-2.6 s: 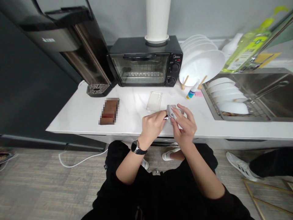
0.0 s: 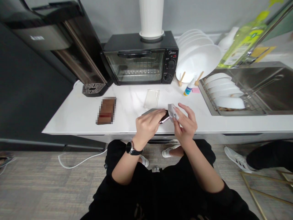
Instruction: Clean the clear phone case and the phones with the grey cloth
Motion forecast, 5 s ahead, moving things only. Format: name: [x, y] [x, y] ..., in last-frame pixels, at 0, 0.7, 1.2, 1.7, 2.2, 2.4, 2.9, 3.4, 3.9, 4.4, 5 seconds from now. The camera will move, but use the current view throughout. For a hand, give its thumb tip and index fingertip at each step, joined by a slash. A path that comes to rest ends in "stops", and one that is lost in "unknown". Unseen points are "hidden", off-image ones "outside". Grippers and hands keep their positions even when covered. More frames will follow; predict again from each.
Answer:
grey cloth: [172, 112] [161, 115] [168, 112] [167, 113] [165, 115] [163, 115] [172, 112] [170, 114] [172, 116] [186, 112] [173, 107]
lilac phone with black screen: [162, 116] [160, 113] [161, 116] [161, 116] [161, 115] [160, 114] [163, 116] [164, 116] [165, 117] [166, 111] [162, 114]
left hand: [160, 117]/[167, 115] [158, 115]/[161, 118] [160, 115]/[164, 116] [160, 116]/[164, 116] [161, 115]/[165, 115] [159, 116]/[164, 116] [163, 116]/[166, 114] [164, 116]/[164, 117] [167, 117]/[165, 117] [160, 115]/[153, 113] [159, 117]/[158, 116]
right hand: [173, 119]/[169, 112] [164, 125]/[158, 118] [171, 120]/[166, 113] [171, 120]/[166, 114] [169, 123]/[163, 117] [168, 125]/[159, 119] [175, 116]/[171, 110] [173, 117]/[168, 111] [173, 118]/[169, 116] [180, 110]/[179, 112] [176, 113]/[171, 106]

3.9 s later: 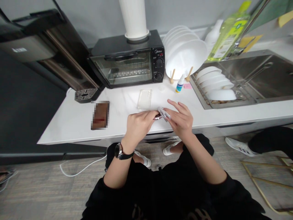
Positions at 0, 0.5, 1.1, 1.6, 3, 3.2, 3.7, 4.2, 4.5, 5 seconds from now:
grey cloth: [163, 114] [176, 109] [164, 105] [158, 108] [146, 115] [156, 112] [166, 113] [166, 115] [172, 111] [165, 111]
lilac phone with black screen: [157, 116] [156, 109] [154, 112] [155, 112] [159, 112] [157, 114] [158, 117] [156, 118] stops
left hand: [158, 116]/[156, 116] [152, 114]/[145, 113] [152, 116]/[152, 115] [151, 117]/[150, 117] [149, 119]/[150, 119] [152, 119]/[151, 118] [155, 127]/[154, 120] [152, 127]/[152, 115] [151, 127]/[150, 113] [152, 128]/[147, 108]
right hand: [164, 116]/[160, 114] [171, 108]/[170, 110] [168, 110]/[162, 104] [163, 114]/[155, 106] [152, 119]/[144, 113] [161, 116]/[154, 108] [169, 118]/[162, 115] [170, 122]/[162, 118] [176, 112]/[173, 111] [168, 115]/[161, 109]

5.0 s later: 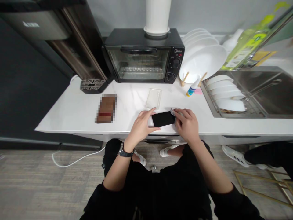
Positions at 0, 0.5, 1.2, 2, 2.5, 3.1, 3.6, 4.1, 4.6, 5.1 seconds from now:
grey cloth: [174, 114] [173, 114] [164, 122] [160, 121] [175, 112] [158, 119] [177, 112] [160, 122] [172, 112] [165, 123]
right hand: [177, 118]/[170, 111] [174, 125]/[171, 112] [163, 133]/[161, 120] [155, 133]/[154, 120] [169, 120]/[171, 108] [152, 134]/[152, 120] [170, 119]/[173, 108] [155, 134]/[155, 121] [164, 119]/[169, 108] [159, 133]/[160, 121]

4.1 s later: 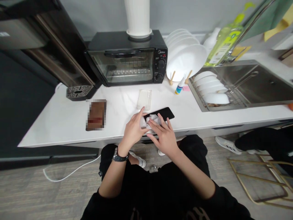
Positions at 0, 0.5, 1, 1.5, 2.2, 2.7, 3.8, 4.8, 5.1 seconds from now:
grey cloth: [152, 122] [163, 111] [157, 122] [165, 112] [167, 116] [150, 118] [151, 120] [151, 122] [164, 118]
right hand: [148, 134]/[148, 121] [156, 118]/[160, 108] [153, 133]/[153, 121] [159, 118]/[161, 107] [164, 122]/[166, 111] [142, 129]/[145, 117] [144, 132]/[146, 120] [144, 135]/[146, 121] [165, 124]/[166, 113]

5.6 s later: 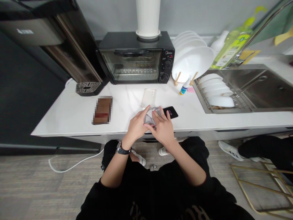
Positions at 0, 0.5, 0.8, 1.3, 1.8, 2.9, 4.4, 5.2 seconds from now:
grey cloth: [154, 115] [164, 120] [168, 110] [157, 121] [163, 111] [155, 117] [162, 112] [166, 119]
right hand: [148, 123]/[152, 112] [164, 127]/[166, 117] [166, 115]/[170, 107] [153, 133]/[155, 120] [157, 118]/[162, 108] [147, 131]/[151, 117] [158, 119]/[163, 107] [166, 127]/[168, 115]

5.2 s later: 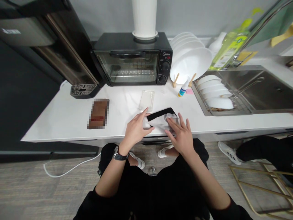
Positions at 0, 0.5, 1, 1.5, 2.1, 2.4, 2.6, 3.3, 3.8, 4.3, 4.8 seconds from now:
grey cloth: [163, 122] [165, 111] [151, 118] [166, 118] [154, 123] [168, 117] [164, 112] [166, 118] [152, 121] [160, 113] [167, 114]
right hand: [164, 130]/[166, 118] [164, 118]/[167, 108] [146, 128]/[150, 115] [163, 127]/[166, 115] [147, 138]/[151, 123] [166, 124]/[170, 113] [160, 120]/[165, 108] [165, 127]/[169, 115] [145, 136]/[150, 121] [154, 122]/[160, 110] [164, 123]/[168, 111]

